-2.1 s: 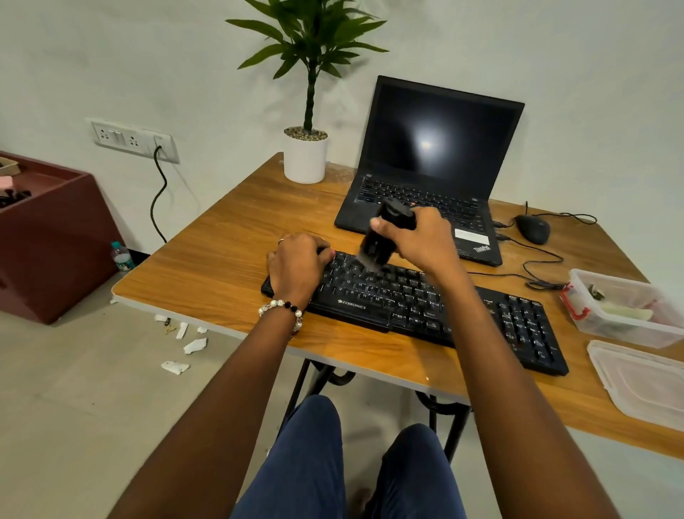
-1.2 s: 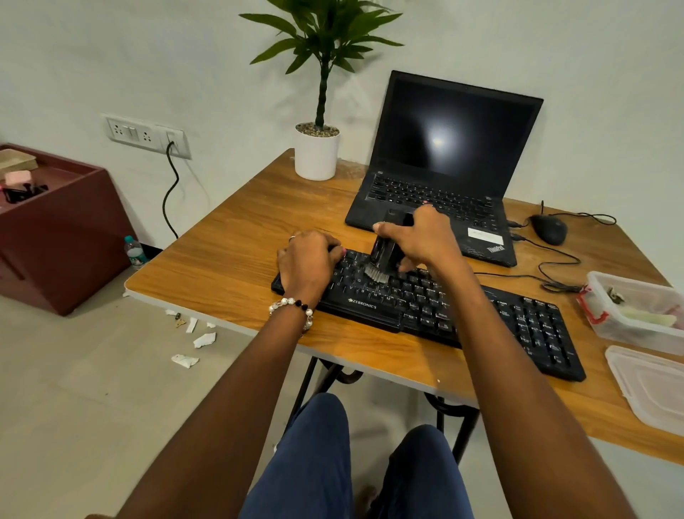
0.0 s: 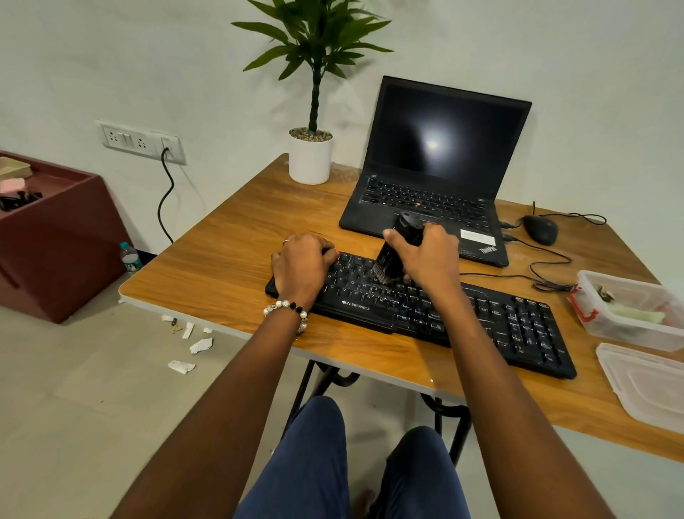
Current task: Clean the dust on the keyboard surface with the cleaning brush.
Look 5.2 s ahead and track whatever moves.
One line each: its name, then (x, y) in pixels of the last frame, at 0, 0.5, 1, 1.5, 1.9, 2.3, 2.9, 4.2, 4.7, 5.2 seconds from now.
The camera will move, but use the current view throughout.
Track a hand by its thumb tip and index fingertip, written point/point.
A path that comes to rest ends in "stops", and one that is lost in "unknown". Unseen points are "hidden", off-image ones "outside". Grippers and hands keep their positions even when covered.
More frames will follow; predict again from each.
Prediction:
black cleaning brush: (398, 246) (403, 248) (405, 248) (408, 253) (411, 250) (417, 250) (376, 248) (415, 259) (412, 272) (409, 263)
right hand: (385, 230)/(405, 241) (393, 231)/(410, 241) (391, 234)/(411, 243) (392, 237)/(417, 249) (395, 232)/(419, 240) (410, 229)/(425, 242) (369, 234)/(379, 242) (399, 254)/(415, 247) (402, 243)/(418, 251) (394, 238)/(414, 249)

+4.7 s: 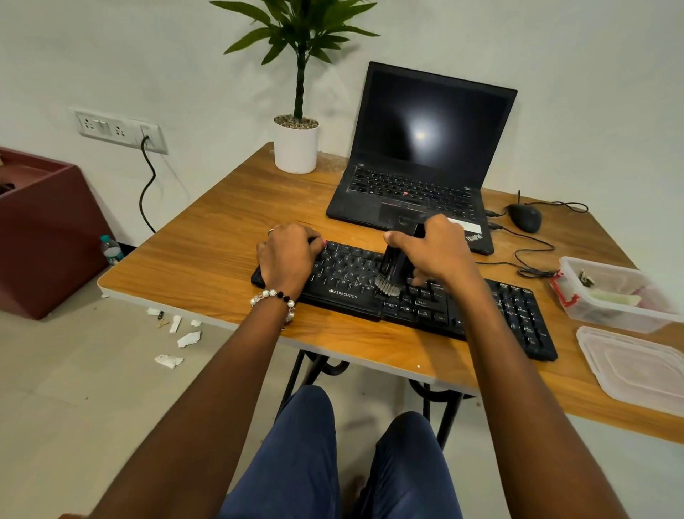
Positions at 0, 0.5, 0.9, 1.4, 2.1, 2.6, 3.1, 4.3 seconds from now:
black cleaning brush: (399, 260) (396, 250) (388, 250) (384, 253) (376, 237) (371, 242) (363, 245) (350, 241)
right hand: (389, 231)/(405, 239) (381, 225)/(401, 236) (370, 235)/(398, 244) (367, 233)/(392, 241) (360, 217)/(383, 228) (360, 220)/(376, 231) (353, 220)/(367, 231) (338, 226)/(355, 239)

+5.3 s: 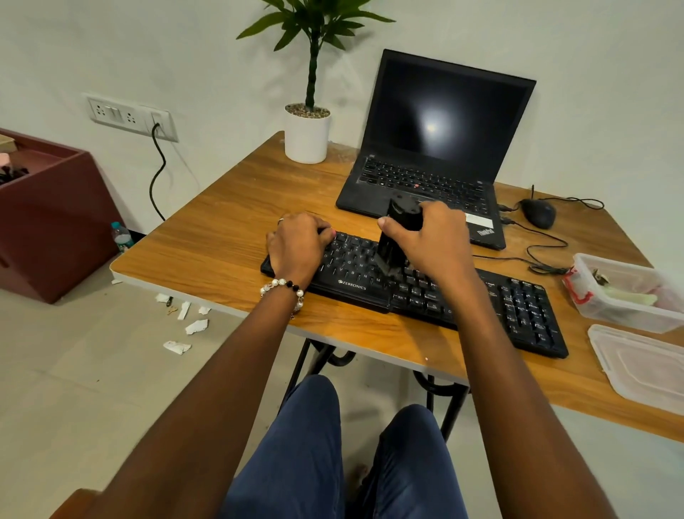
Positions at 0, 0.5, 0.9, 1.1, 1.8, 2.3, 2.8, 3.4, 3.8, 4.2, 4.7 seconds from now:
black cleaning brush: (398, 233) (407, 236) (400, 251) (392, 234) (378, 243) (366, 241) (409, 262) (422, 226) (434, 230) (445, 233) (462, 227)
left hand: (332, 227)/(329, 224) (332, 228)/(329, 224) (332, 227)/(329, 224) (332, 227)/(330, 224) (332, 228)/(331, 225) (331, 227)/(329, 226) (330, 223)/(328, 224) (392, 302)/(384, 228) (393, 305)/(382, 231) (393, 266)/(384, 234) (380, 236)/(383, 236)
right hand: (380, 217)/(404, 224) (399, 211)/(412, 225) (387, 227)/(406, 235) (379, 213)/(399, 226) (361, 223)/(383, 242) (349, 224)/(369, 239) (406, 231)/(412, 247) (416, 205)/(428, 225) (423, 209)/(439, 228) (436, 213)/(452, 231) (450, 210)/(470, 230)

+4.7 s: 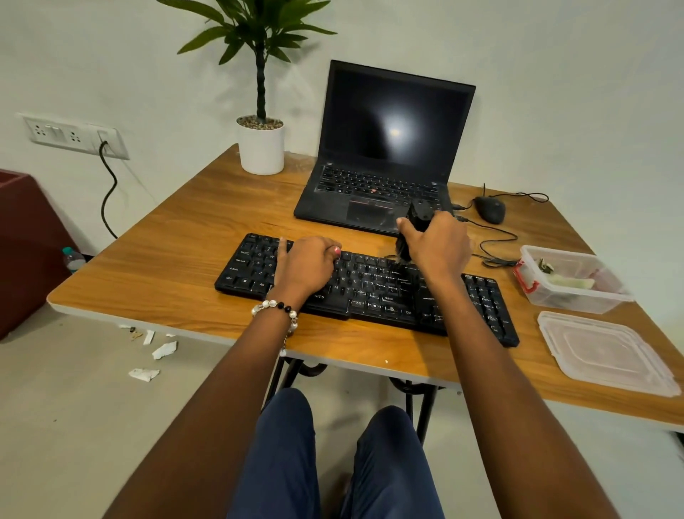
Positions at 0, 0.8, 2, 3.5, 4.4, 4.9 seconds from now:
black cleaning brush: (413, 229) (382, 230) (391, 232) (397, 233) (406, 240) (405, 243)
right hand: (400, 214)/(421, 232) (375, 205)/(392, 216) (381, 217)/(398, 230) (381, 221)/(405, 229) (394, 220)/(409, 237) (394, 225)/(412, 237)

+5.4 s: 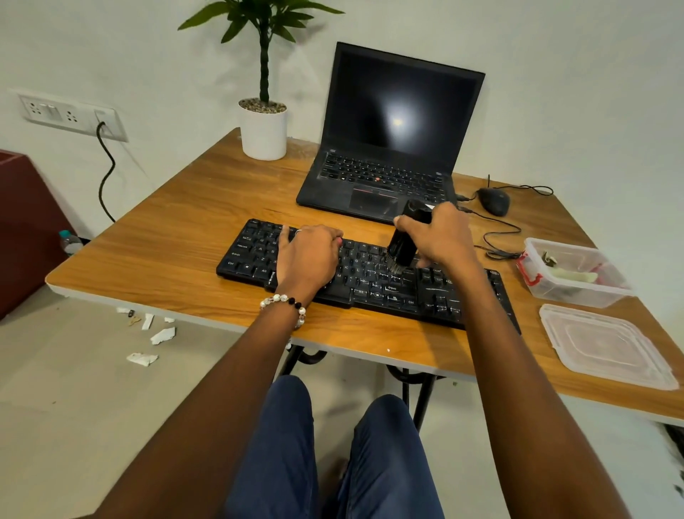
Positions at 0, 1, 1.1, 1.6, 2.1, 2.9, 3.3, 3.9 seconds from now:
black cleaning brush: (407, 234) (385, 235) (383, 221) (371, 226) (406, 242) (429, 238) (424, 239) (421, 248)
right hand: (398, 218)/(415, 227) (375, 212)/(389, 222) (374, 201)/(391, 213) (359, 216)/(373, 223) (397, 223)/(412, 233) (423, 221)/(432, 234) (419, 220)/(430, 230) (412, 232)/(425, 241)

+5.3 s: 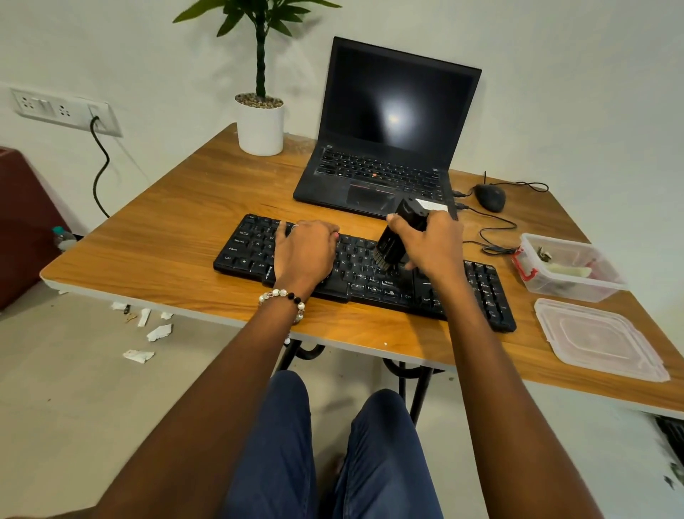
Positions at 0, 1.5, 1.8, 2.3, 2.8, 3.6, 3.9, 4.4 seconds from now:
black cleaning brush: (399, 233) (382, 250) (377, 230) (365, 229) (361, 244) (384, 248) (406, 249) (413, 233)
right hand: (390, 215)/(405, 229) (373, 221)/(388, 236) (365, 212)/(381, 231) (352, 212)/(372, 231) (351, 222)/(371, 239) (378, 229)/(388, 249) (395, 228)/(413, 244) (409, 211)/(418, 227)

